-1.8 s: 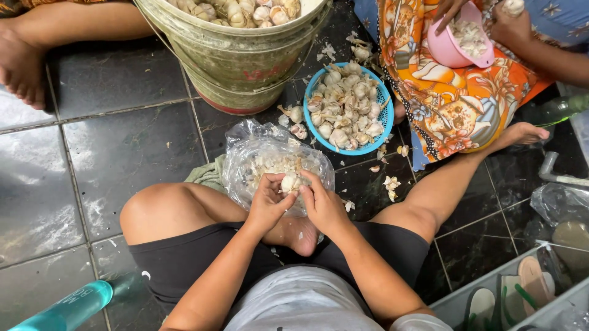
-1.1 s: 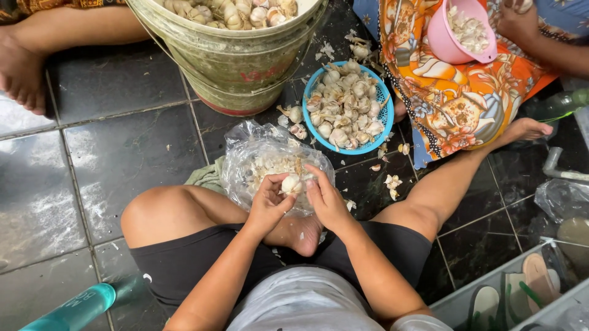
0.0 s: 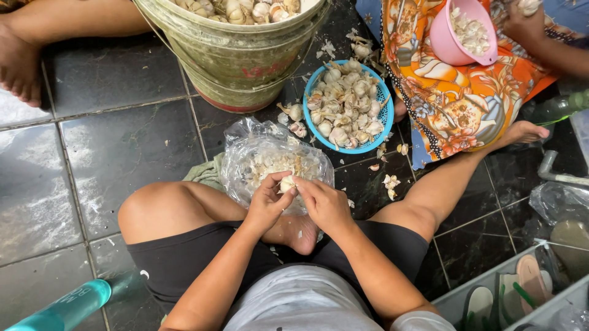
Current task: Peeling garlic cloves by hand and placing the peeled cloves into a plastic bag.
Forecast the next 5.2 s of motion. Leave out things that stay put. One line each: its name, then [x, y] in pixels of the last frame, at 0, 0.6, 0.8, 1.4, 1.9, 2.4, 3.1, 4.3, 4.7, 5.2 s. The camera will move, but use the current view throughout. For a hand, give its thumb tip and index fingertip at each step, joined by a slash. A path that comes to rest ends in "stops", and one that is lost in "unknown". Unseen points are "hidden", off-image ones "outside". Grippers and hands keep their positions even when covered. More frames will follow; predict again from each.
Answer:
white garlic bulb: [288, 185] [293, 194] [291, 187] [289, 186] [290, 184] [292, 184] [291, 181] [300, 175] [296, 160] [294, 162]
left hand: [296, 193]/[291, 174] [297, 205]/[295, 185] [296, 197]/[291, 176] [295, 196]/[291, 178] [295, 195]/[291, 173] [295, 194]/[292, 173] [298, 188]/[294, 170] [290, 177]/[294, 171] [160, 232]/[86, 245] [148, 249]/[118, 233]
right hand: [300, 189]/[292, 181] [310, 169]/[309, 166] [310, 178]/[304, 165] [299, 193]/[297, 183] [307, 195]/[302, 178] [307, 192]/[300, 176] [302, 185]/[292, 174] [298, 176]/[298, 167] [299, 156]/[295, 148] [290, 162]/[288, 150]

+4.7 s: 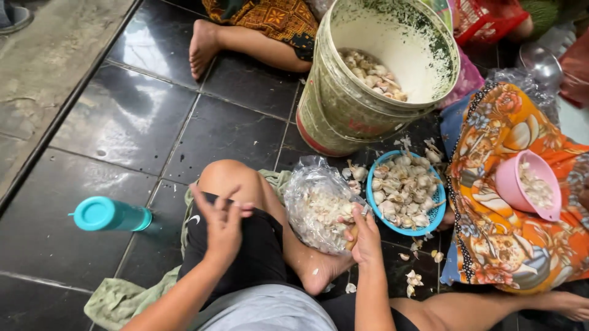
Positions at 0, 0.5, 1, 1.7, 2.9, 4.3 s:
white garlic bulb: [351, 213] [350, 214] [350, 209] [340, 209] [341, 213] [346, 218]
left hand: [238, 207]/[191, 187] [214, 216]/[203, 194] [343, 204]/[349, 214] [339, 209]/[347, 208] [335, 202]/[347, 204] [344, 212]/[348, 209]

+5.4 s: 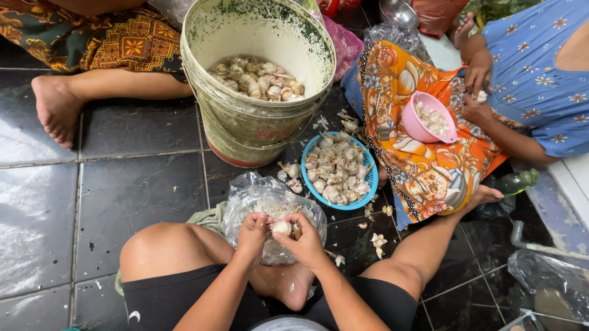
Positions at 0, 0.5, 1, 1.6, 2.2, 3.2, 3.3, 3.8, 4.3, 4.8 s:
white garlic bulb: [281, 228] [285, 222] [284, 213] [268, 228] [266, 227] [274, 225] [274, 225] [270, 225] [270, 228] [271, 234]
left hand: [263, 213]/[266, 216] [263, 226]/[260, 209] [167, 284]/[157, 267] [260, 219]/[267, 214] [259, 217]/[267, 217] [269, 219]/[274, 218] [267, 218]/[272, 217] [262, 216]/[268, 218] [261, 221]/[269, 219] [260, 215]/[272, 225]
right hand: [275, 236]/[284, 221] [283, 225]/[289, 216] [279, 215]/[282, 207] [299, 224]/[295, 211] [279, 230]/[275, 221] [283, 228]/[278, 219] [282, 230]/[278, 217] [276, 230]/[272, 216] [267, 239]/[271, 219] [278, 225]/[279, 227]

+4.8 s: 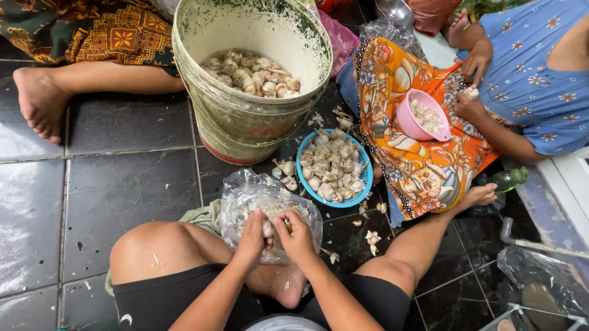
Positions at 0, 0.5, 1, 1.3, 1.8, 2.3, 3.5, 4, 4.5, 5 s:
white garlic bulb: [268, 228] [268, 229] [269, 230] [270, 220] [278, 220] stops
left hand: [256, 209]/[268, 219] [263, 210]/[272, 221] [261, 212]/[273, 211] [261, 209]/[272, 207] [271, 215]/[273, 212] [291, 231]/[281, 202] [285, 236]/[267, 199] [287, 235]/[281, 207] stops
right hand: [275, 219]/[275, 221] [269, 225]/[268, 217] [273, 224]/[273, 221] [279, 218]/[280, 215] [272, 230]/[276, 210] [281, 215]/[282, 212] [273, 229]/[280, 214] [305, 218]/[301, 209] [293, 230]/[291, 212] [288, 225]/[281, 219]

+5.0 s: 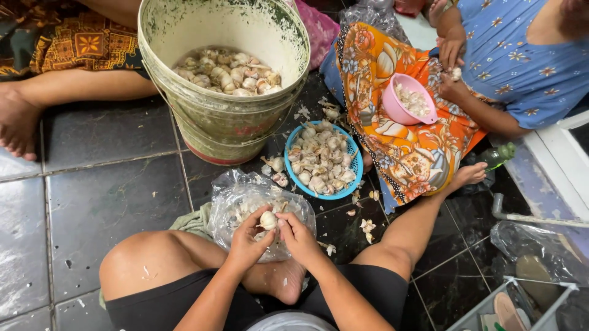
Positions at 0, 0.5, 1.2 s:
white garlic bulb: [268, 221] [271, 223] [234, 78]
left hand: [277, 234]/[267, 207] [278, 236]/[266, 209] [240, 83]/[223, 58]
right hand: [280, 223]/[273, 217] [282, 218]/[274, 211] [291, 224]/[291, 209]

